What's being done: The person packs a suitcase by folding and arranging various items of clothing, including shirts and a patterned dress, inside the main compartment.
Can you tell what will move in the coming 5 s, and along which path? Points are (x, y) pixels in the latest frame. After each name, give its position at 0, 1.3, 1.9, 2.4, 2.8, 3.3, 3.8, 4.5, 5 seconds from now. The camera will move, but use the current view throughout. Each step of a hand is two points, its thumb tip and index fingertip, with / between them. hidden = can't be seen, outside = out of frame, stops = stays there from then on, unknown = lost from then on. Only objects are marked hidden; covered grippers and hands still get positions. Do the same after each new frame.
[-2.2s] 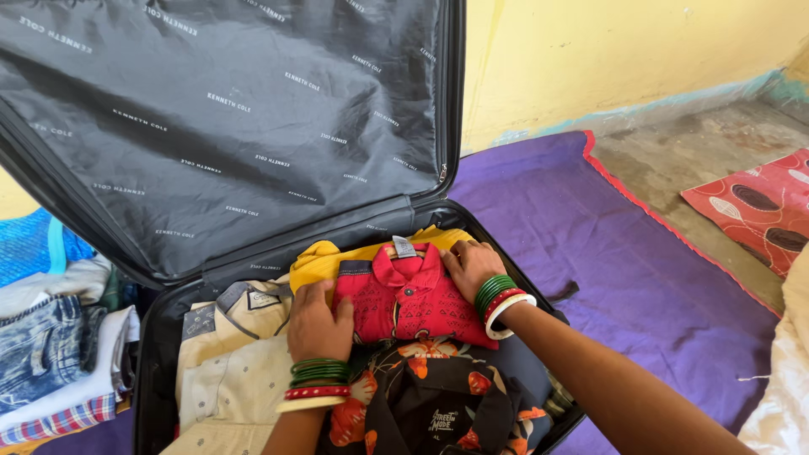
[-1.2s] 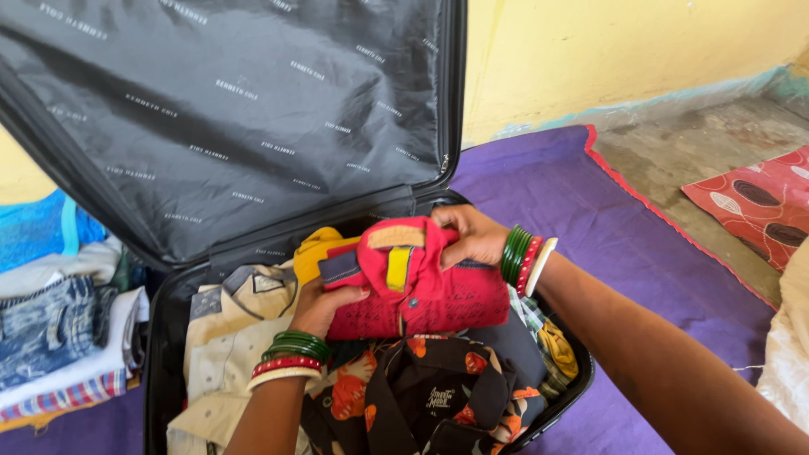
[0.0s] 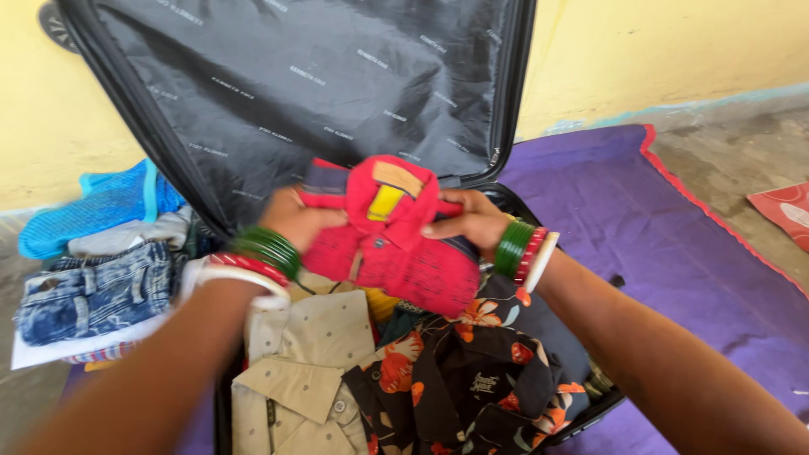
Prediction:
red collared shirt: (386, 243) (136, 388) (138, 379) (145, 378) (171, 367) stops
left hand: (344, 215)/(349, 200) (87, 393)/(79, 393) (103, 364)/(56, 373) (173, 350)/(101, 325) (187, 311)/(182, 306) (394, 257)/(398, 250) (462, 258)/(461, 250) (434, 297)/(431, 283) (480, 340)/(469, 311)
right hand: (427, 235)/(411, 208) (278, 318)/(272, 314) (279, 317)/(272, 316) (276, 324)/(270, 322) (333, 299)/(325, 294) (457, 265)/(446, 258) (482, 256)/(475, 246) (469, 282)/(461, 266) (470, 287)/(460, 268)

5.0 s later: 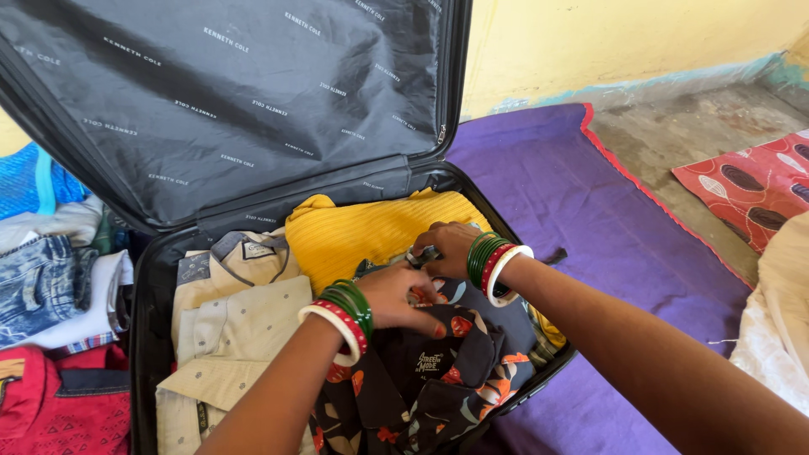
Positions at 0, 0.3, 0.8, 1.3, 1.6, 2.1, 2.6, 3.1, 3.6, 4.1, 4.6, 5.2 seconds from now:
dark floral shirt: (427, 354) (422, 347) (426, 347) (403, 317) (409, 303) (356, 245) (346, 256) (417, 239) (387, 255) (391, 248) (376, 160) (383, 252)
left hand: (438, 328)/(427, 299) (414, 321)/(415, 291) (401, 289)/(393, 273) (391, 243)/(374, 227) (417, 293)/(397, 249) (302, 231)/(291, 227) (301, 243)/(303, 246) (344, 238)/(347, 231) (312, 264)/(299, 263) (315, 256)/(315, 260) (290, 209)/(283, 184) (204, 235)/(241, 235)
right hand: (427, 273)/(418, 254) (427, 266)/(419, 251) (414, 286)/(413, 271) (431, 287)/(419, 271) (418, 246)/(404, 224) (461, 252)/(459, 220) (402, 239)/(410, 197) (472, 126)/(483, 100) (452, 219)/(476, 219) (446, 207)/(444, 218) (455, 145)/(453, 98) (462, 209)/(470, 207)

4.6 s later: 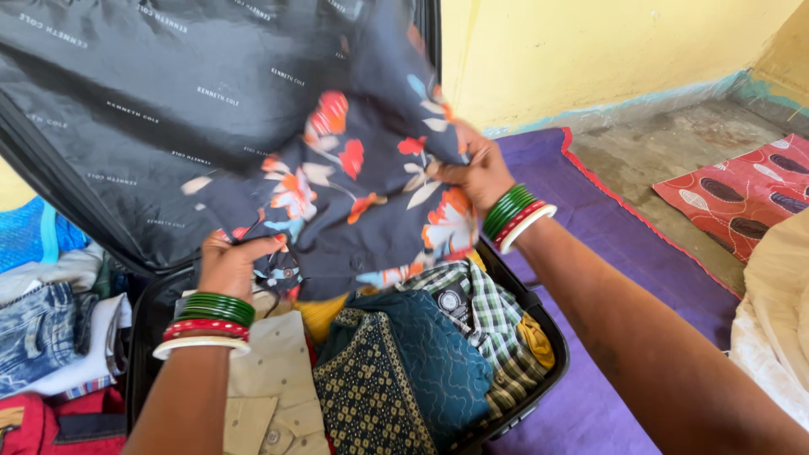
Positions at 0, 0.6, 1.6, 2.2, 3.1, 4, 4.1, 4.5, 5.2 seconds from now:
dark floral shirt: (354, 196) (370, 280) (350, 287) (359, 294) (370, 286) (377, 281) (374, 289) (350, 296) (334, 299)
left hand: (278, 244)/(271, 220) (197, 271)/(233, 269) (233, 271)/(194, 251) (364, 305)/(349, 264) (340, 341)/(380, 289) (239, 349)/(265, 287) (266, 338)/(274, 281) (385, 306)/(379, 253) (387, 292)/(379, 263)
right hand: (430, 177)/(425, 135) (444, 234)/(453, 232) (412, 249)/(432, 222) (445, 230)/(436, 200) (482, 232)/(484, 220) (480, 239)/(479, 225) (467, 233)/(480, 219) (403, 279)/(403, 231) (412, 256)/(408, 236)

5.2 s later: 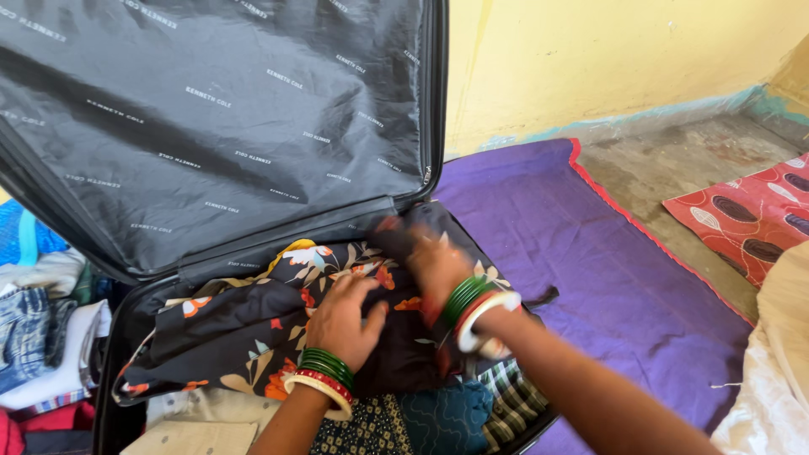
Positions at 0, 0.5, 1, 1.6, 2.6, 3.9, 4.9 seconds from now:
left hand: (384, 311)/(377, 278) (381, 292)/(385, 298) (381, 322)/(384, 285) (247, 281)/(241, 271) (251, 319)/(249, 308) (181, 306)/(161, 279) (316, 295)/(296, 257)
right hand: (412, 270)/(408, 248) (448, 240)/(444, 232) (401, 300)/(398, 261) (455, 253)/(443, 223) (379, 304)/(383, 266) stops

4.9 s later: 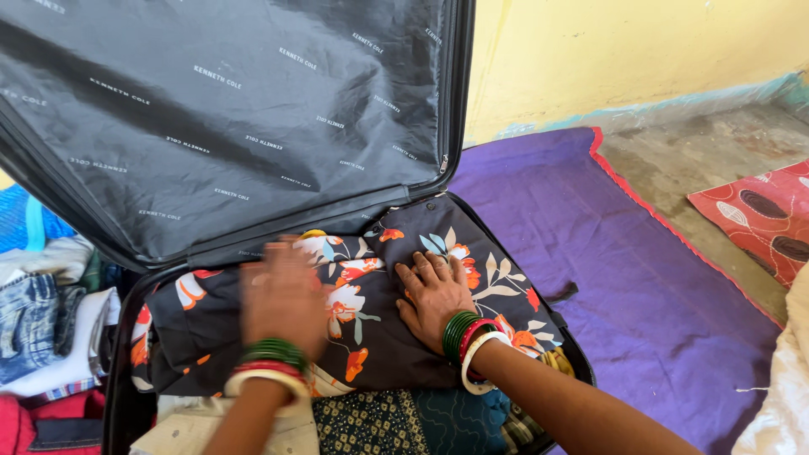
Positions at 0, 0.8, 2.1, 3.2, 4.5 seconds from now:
dark floral shirt: (351, 306) (346, 312) (326, 315) stops
left hand: (327, 290)/(307, 250) (402, 326)/(386, 288) (395, 290)/(381, 278) (426, 308)/(394, 261) (441, 335)/(404, 267)
right hand: (398, 302)/(400, 262) (412, 290)/(416, 278) (438, 292)/(443, 286) (408, 286)/(402, 258) (447, 273)/(471, 235)

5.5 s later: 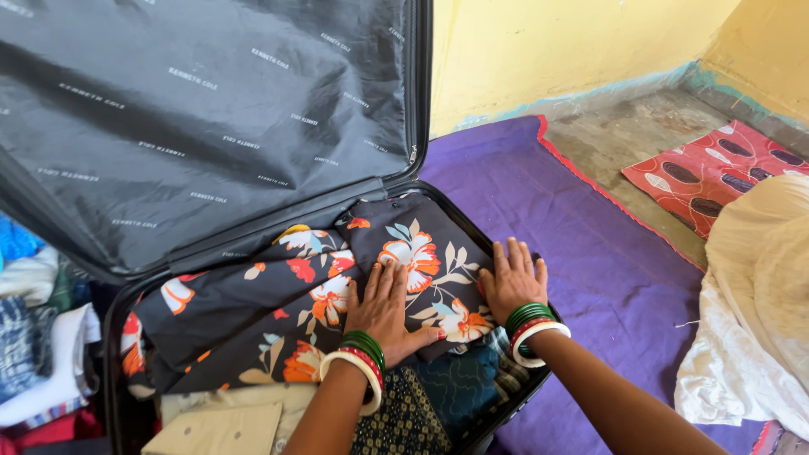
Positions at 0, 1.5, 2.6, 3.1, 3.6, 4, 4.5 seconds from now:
dark floral shirt: (310, 303) (307, 303) (349, 289) (337, 298) (335, 310) (326, 313) (327, 307)
left hand: (441, 335)/(395, 261) (426, 326)/(387, 268) (474, 323)/(439, 253) (395, 265)/(393, 279) (331, 276)/(326, 269) (320, 278)/(310, 266) (351, 272)/(314, 238)
right hand: (480, 270)/(497, 240) (441, 248)/(460, 225) (492, 226)/(492, 207) (435, 230)/(432, 210) (402, 242)/(391, 228) (381, 301)/(387, 260) (385, 291)/(390, 256)

